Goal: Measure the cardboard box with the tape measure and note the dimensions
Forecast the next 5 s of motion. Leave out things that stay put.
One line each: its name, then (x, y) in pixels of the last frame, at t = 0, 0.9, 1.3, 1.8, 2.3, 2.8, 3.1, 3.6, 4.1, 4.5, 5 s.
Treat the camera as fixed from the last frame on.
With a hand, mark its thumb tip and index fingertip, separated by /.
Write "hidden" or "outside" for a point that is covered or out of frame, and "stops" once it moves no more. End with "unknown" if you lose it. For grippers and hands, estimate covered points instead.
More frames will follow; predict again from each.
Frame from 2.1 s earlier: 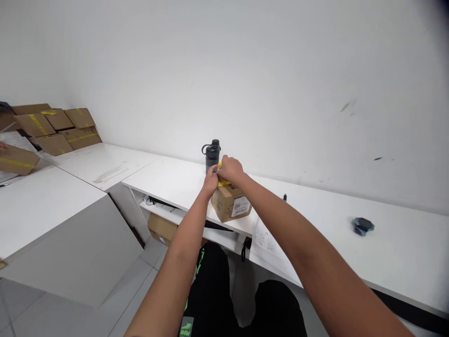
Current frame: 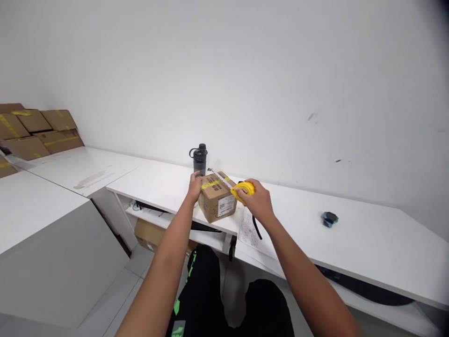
small cardboard box with yellow tape: (217, 198) (205, 211) (210, 214) (213, 210) (213, 208) (214, 207) (216, 207) (223, 193) (224, 193) (225, 193) (229, 178)
yellow tape measure: (243, 190) (229, 198) (236, 200) (244, 207) (241, 208) (243, 210) (247, 215) (256, 253) (260, 256) (260, 256) (277, 277)
left hand: (202, 178)/(200, 172) (180, 193)/(187, 194) (196, 195)/(197, 189) (197, 193)/(198, 188) (197, 191)/(197, 186) (198, 190)/(199, 186) (197, 191)/(199, 187) (204, 184)/(205, 181) (205, 182)/(207, 179) (206, 183)/(207, 179) (216, 170)/(214, 167)
right hand: (237, 189)/(243, 183) (224, 200)/(224, 192) (232, 203)/(230, 195) (239, 209)/(239, 200) (235, 212)/(236, 198) (236, 212)/(240, 202) (241, 212)/(245, 207) (263, 244)/(250, 243) (267, 245)/(255, 243) (267, 246)/(254, 244) (283, 267)/(269, 257)

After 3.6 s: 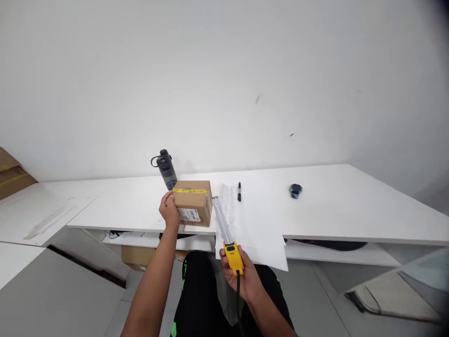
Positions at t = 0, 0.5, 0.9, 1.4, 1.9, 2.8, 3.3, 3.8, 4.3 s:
small cardboard box with yellow tape: (192, 202) (194, 201) (195, 202) (198, 184) (197, 170) stops
yellow tape measure: (234, 258) (238, 260) (238, 261) (257, 279) (254, 232) (218, 193) (215, 188) stops
black pen: (239, 191) (239, 191) (239, 191) (239, 191) (239, 191) (235, 181) (250, 183) stops
left hand: (172, 199)/(173, 194) (173, 196)/(175, 191) (173, 197)/(175, 192) (183, 179)/(182, 176) (240, 225)/(245, 211) (206, 178)/(221, 181) (208, 180)/(218, 180) (204, 177)/(214, 180) (204, 177)/(215, 180)
right hand: (237, 247)/(228, 249) (242, 247)/(233, 247) (242, 248)/(231, 248) (259, 266)/(248, 257) (253, 230)/(259, 217) (237, 183)/(238, 178) (238, 180)/(239, 189) (237, 185)/(239, 192) (238, 184)/(240, 192)

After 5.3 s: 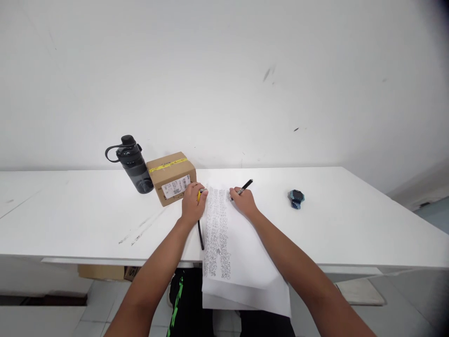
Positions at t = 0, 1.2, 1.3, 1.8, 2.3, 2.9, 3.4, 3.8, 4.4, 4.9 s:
black pen: hidden (244, 188) (244, 188) (243, 188) (242, 187) (232, 192) (230, 185) (238, 179) stops
left hand: (205, 191)/(205, 189) (201, 188)/(200, 189) (204, 189)/(201, 189) (207, 191)/(203, 192) (206, 191)/(204, 191) (207, 191)/(204, 190) (207, 190)/(204, 190) (206, 191)/(203, 190) (206, 192)/(204, 191) (215, 189)/(214, 186)

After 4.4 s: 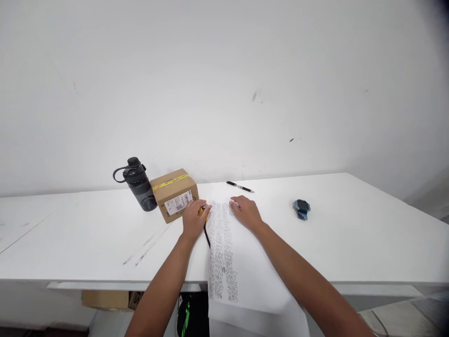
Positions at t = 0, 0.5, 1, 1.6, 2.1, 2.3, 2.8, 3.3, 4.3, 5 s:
small cardboard box with yellow tape: (175, 194) (175, 194) (175, 194) (169, 231) (162, 245) (158, 251) (153, 272) (156, 259) (166, 245) (165, 245)
yellow tape measure: (203, 212) (209, 209) (227, 206) (218, 209) (213, 194) (179, 187) (131, 226) (161, 222) (200, 219) (202, 223)
left hand: (209, 206)/(207, 205) (216, 203)/(215, 200) (229, 209)/(228, 184) (166, 251)/(176, 206) unknown
right hand: (232, 202)/(230, 200) (215, 221)/(218, 195) (218, 214)/(229, 195) (215, 215)/(218, 197) (213, 202)/(214, 183) (189, 199)/(173, 178) (145, 229)/(120, 225) (171, 223)/(152, 218) (210, 231)/(191, 216) (206, 229)/(188, 217)

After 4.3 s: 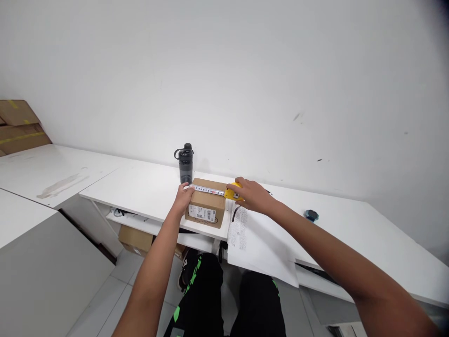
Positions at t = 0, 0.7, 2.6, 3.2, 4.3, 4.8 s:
right hand: (239, 201)/(228, 189) (238, 198)/(226, 189) (229, 203)/(223, 195) (234, 204)/(227, 196) (227, 198)/(226, 196) (226, 198)/(225, 195)

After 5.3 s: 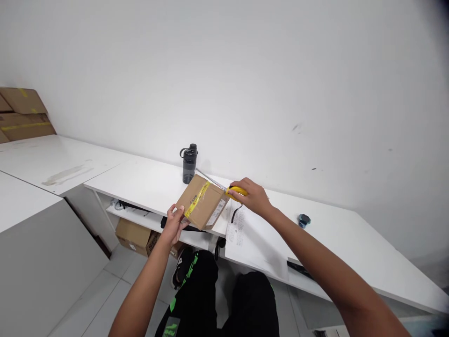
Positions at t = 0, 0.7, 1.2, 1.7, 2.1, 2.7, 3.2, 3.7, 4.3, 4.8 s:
small cardboard box with yellow tape: (203, 203) (199, 204) (200, 204) (202, 203) (201, 203) (204, 198) (207, 182) stops
yellow tape measure: (237, 192) (223, 188) (224, 189) (225, 191) (227, 191) (240, 173) (266, 215) (246, 198) (240, 193) (242, 192)
black pen: (259, 190) (259, 190) (259, 190) (259, 190) (259, 190) (259, 190) (259, 190) (261, 185) (266, 201) (263, 198)
left hand: (183, 206)/(177, 204) (179, 190)/(180, 185) (189, 197)/(183, 187) (189, 197)/(184, 187) (189, 196)/(184, 187) (196, 191)/(187, 184) (251, 199)/(241, 191) (251, 189)/(247, 193) (243, 185)/(238, 187) (248, 192)/(240, 185)
right hand: (231, 189)/(231, 187) (216, 194)/(215, 190) (221, 190)/(218, 188) (221, 192)/(218, 190) (222, 192)/(218, 189) (238, 173)/(235, 167) (266, 206)/(274, 198) (267, 189)/(267, 188) (256, 194)/(257, 194) (252, 193)/(252, 200)

